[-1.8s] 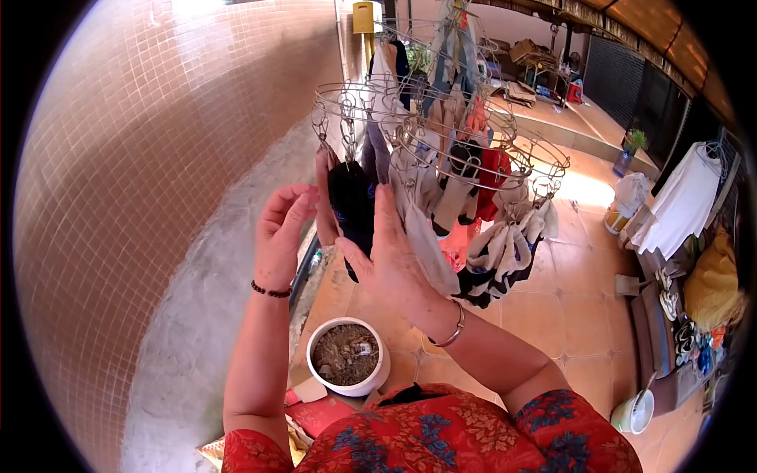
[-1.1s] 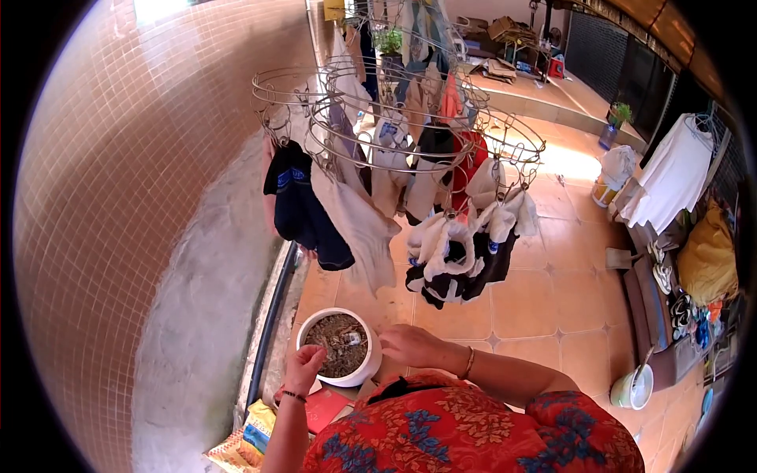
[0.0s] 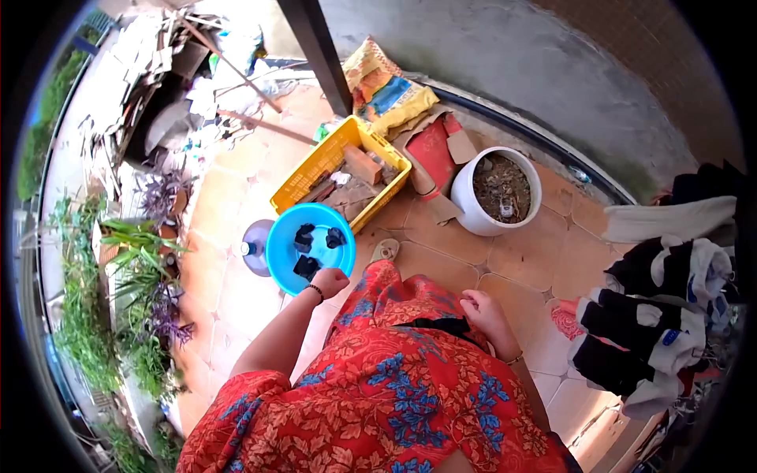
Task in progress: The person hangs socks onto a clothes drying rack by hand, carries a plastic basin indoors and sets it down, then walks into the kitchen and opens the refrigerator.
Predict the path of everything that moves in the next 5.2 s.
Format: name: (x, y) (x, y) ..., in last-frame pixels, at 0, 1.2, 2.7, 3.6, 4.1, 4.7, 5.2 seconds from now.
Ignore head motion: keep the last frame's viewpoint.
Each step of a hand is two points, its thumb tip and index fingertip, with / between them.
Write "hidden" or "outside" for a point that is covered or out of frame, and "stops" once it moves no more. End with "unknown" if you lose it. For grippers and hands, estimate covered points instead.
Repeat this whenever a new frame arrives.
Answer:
plain black sock: (310, 268) (314, 260) (372, 244) (348, 267) (334, 244) (334, 244) hidden
dark sock with blue markings: (336, 238) (336, 238) (336, 237) (298, 235) (296, 231) (401, 223) (511, 256)
dark sock with blue markings: (304, 236) (304, 236) (304, 236) (302, 223) (284, 219) (391, 218) (499, 238)
left hand: (348, 282)/(344, 282) (307, 260)/(308, 259) (331, 245)/(324, 239) (289, 233)/(290, 232) (296, 241)/(296, 233) (389, 217)/(403, 189) (516, 214)/(532, 218)
right hand: (461, 304)/(463, 294) (399, 271)/(403, 270) (356, 229)/(357, 226) (325, 237)/(325, 236) (319, 240)/(313, 212) (403, 230)/(407, 213) (523, 278)/(528, 266)

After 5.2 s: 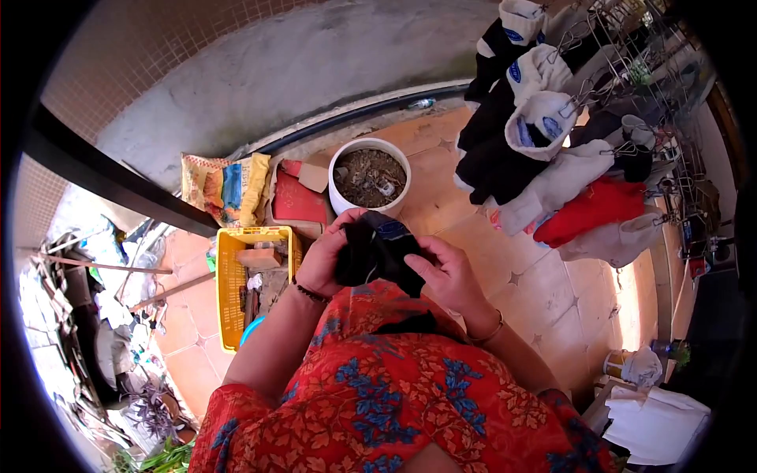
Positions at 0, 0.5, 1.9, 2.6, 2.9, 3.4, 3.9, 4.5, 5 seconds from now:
metal ring clip drying rack: (648, 112) (648, 112) (648, 112) (648, 112) (648, 112) (647, 63) (652, 33) (652, 33) (634, 15)
dark sock with blue markings: (388, 251) (451, 244) (347, 182) (396, 74) (451, 40) (482, 92) hidden hidden (388, 30)
dark sock with blue markings: (361, 253) (391, 237) (345, 188) (389, 81) (441, 44) (470, 98) hidden hidden (382, 44)
left hand: (354, 226)/(371, 213) (393, 205)/(415, 200) (342, 186)/(342, 169) (413, 50)/(419, 48) (467, 29)/(469, 29) (495, 90)/(505, 84) (480, 174)/(500, 176) (392, 95)/(402, 93) outside/(403, 0)
right hand: (407, 261)/(405, 248) (470, 236)/(463, 231) (366, 173)/(373, 164) (426, 146)/(419, 126) (448, 159)/(442, 141) (435, 137)/(436, 119) (437, 89)/(441, 62) outside outside

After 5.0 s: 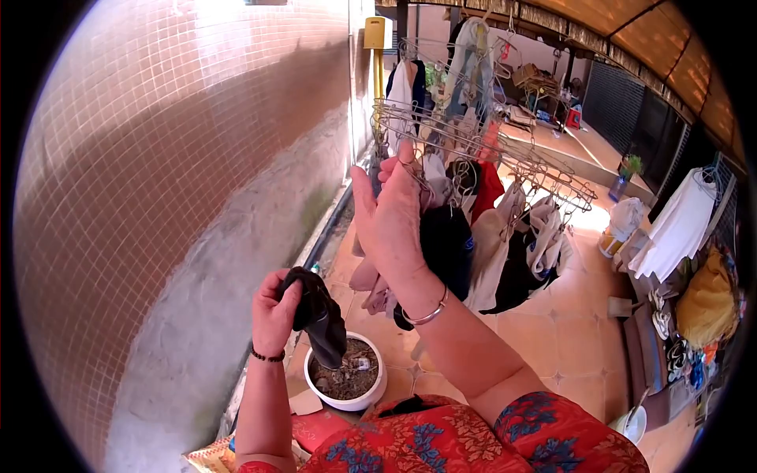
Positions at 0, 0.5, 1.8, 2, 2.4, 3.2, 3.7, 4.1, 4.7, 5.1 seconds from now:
metal ring clip drying rack: (479, 151) (493, 153) (485, 153) (487, 156) (497, 157) (487, 159) stops
dark sock with blue markings: (315, 310) (383, 261) (383, 240) (387, 240) (404, 228) (386, 216) hidden hidden hidden hidden
dark sock with blue markings: (322, 324) (384, 277) (384, 258) (388, 257) (404, 248) (384, 223) hidden hidden hidden hidden
left hand: (299, 283)/(303, 277) (384, 237)/(388, 223) (391, 213)/(390, 202) (394, 213)/(394, 204) (409, 197)/(412, 189) (377, 277)/(358, 247) outside outside outside outside
right hand: (356, 173)/(397, 145) (420, 166)/(413, 170) (419, 186)/(425, 179) (422, 188)/(428, 181) (419, 185)/(426, 169) (403, 340)/(406, 308) (458, 423)/(454, 425) (468, 451)/(467, 449) (470, 449)/(471, 446) (464, 471)/(464, 468)

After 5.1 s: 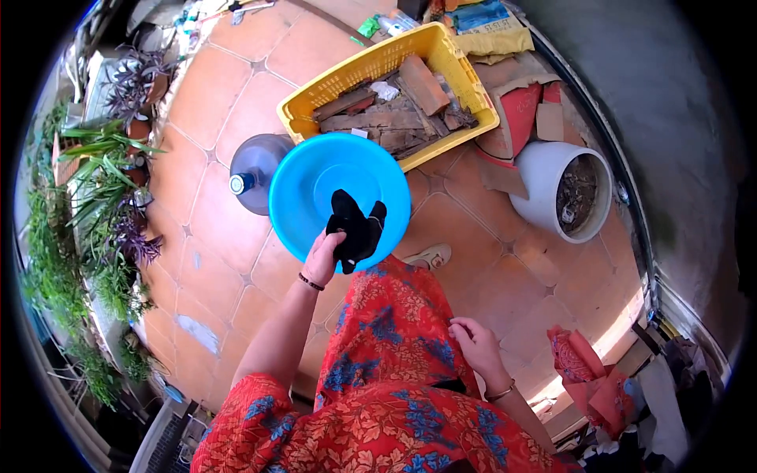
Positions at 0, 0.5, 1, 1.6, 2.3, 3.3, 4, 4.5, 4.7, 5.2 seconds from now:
plain black sock: (349, 225) (559, 400) (543, 468) outside outside outside outside outside outside outside
dark gray striped sock: (373, 227) (556, 358) (551, 460) hidden hidden outside outside outside outside outside
left hand: (340, 230)/(349, 225) (536, 365)/(534, 364) (575, 452)/(572, 447) outside outside outside outside (526, 461)/(527, 458) outside outside
right hand: (458, 327)/(455, 322) (573, 402)/(576, 387) (533, 470)/(532, 460) outside outside outside outside outside outside outside

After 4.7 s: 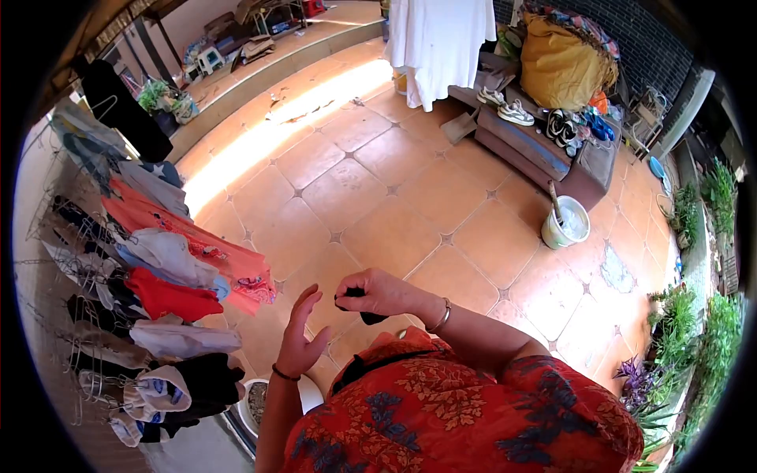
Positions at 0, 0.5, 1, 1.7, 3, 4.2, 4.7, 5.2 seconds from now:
metal ring clip drying rack: (77, 307) (77, 307) (77, 307) (77, 307) (77, 307) (77, 307) (79, 322) (81, 326)
plain black sock: (373, 316) (371, 326) (334, 336) (323, 331) (306, 358) (151, 358) (150, 319) (145, 327)
dark gray striped sock: (351, 296) (338, 337) (318, 329) (318, 312) (282, 383) (132, 386) (125, 353) (121, 356)
left hand: (327, 324)/(316, 295) (340, 335)/(329, 327) (304, 307)/(311, 302) (309, 320)/(310, 318) (294, 384)/(280, 377) (129, 384)/(125, 382) (118, 354)/(115, 349) (118, 358)/(113, 356)
right hand: (342, 303)/(343, 301) (345, 319)/(347, 315) (328, 334)/(318, 329) (322, 325)/(320, 313) (283, 357)/(268, 358) (122, 389)/(129, 392) (110, 331)/(106, 320) (96, 335)/(93, 329)

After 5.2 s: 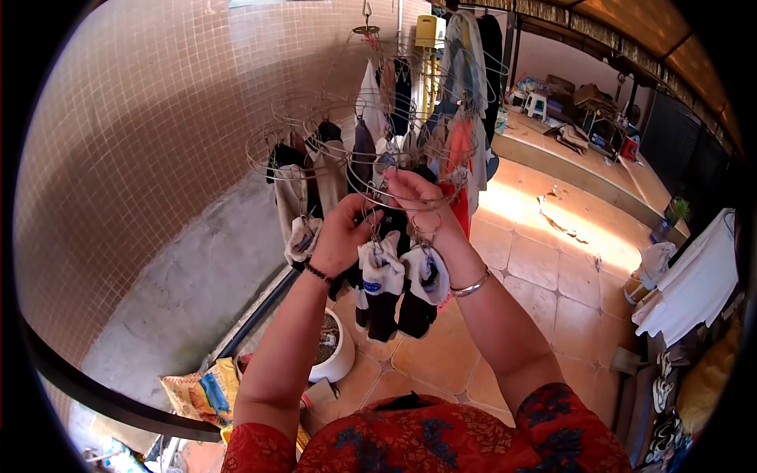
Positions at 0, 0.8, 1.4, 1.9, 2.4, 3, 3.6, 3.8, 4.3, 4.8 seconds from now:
blue plastic basin: hidden hidden hidden hidden hidden outside outside outside outside (381, 405)
left hand: (380, 217)/(377, 210) (376, 215)/(377, 207) (369, 210)/(371, 205) (361, 200)/(373, 191) (369, 275)/(355, 236) (378, 420)/(373, 411) outside outside outside (362, 448)/(358, 456)
right hand: (390, 185)/(385, 175) (393, 191)/(386, 188) (395, 192)/(391, 197) (427, 223)/(417, 204) (478, 327)/(471, 329) (467, 375)/(464, 384) (410, 448)/(416, 454) (402, 469)/outside outside (454, 437)/(451, 434)

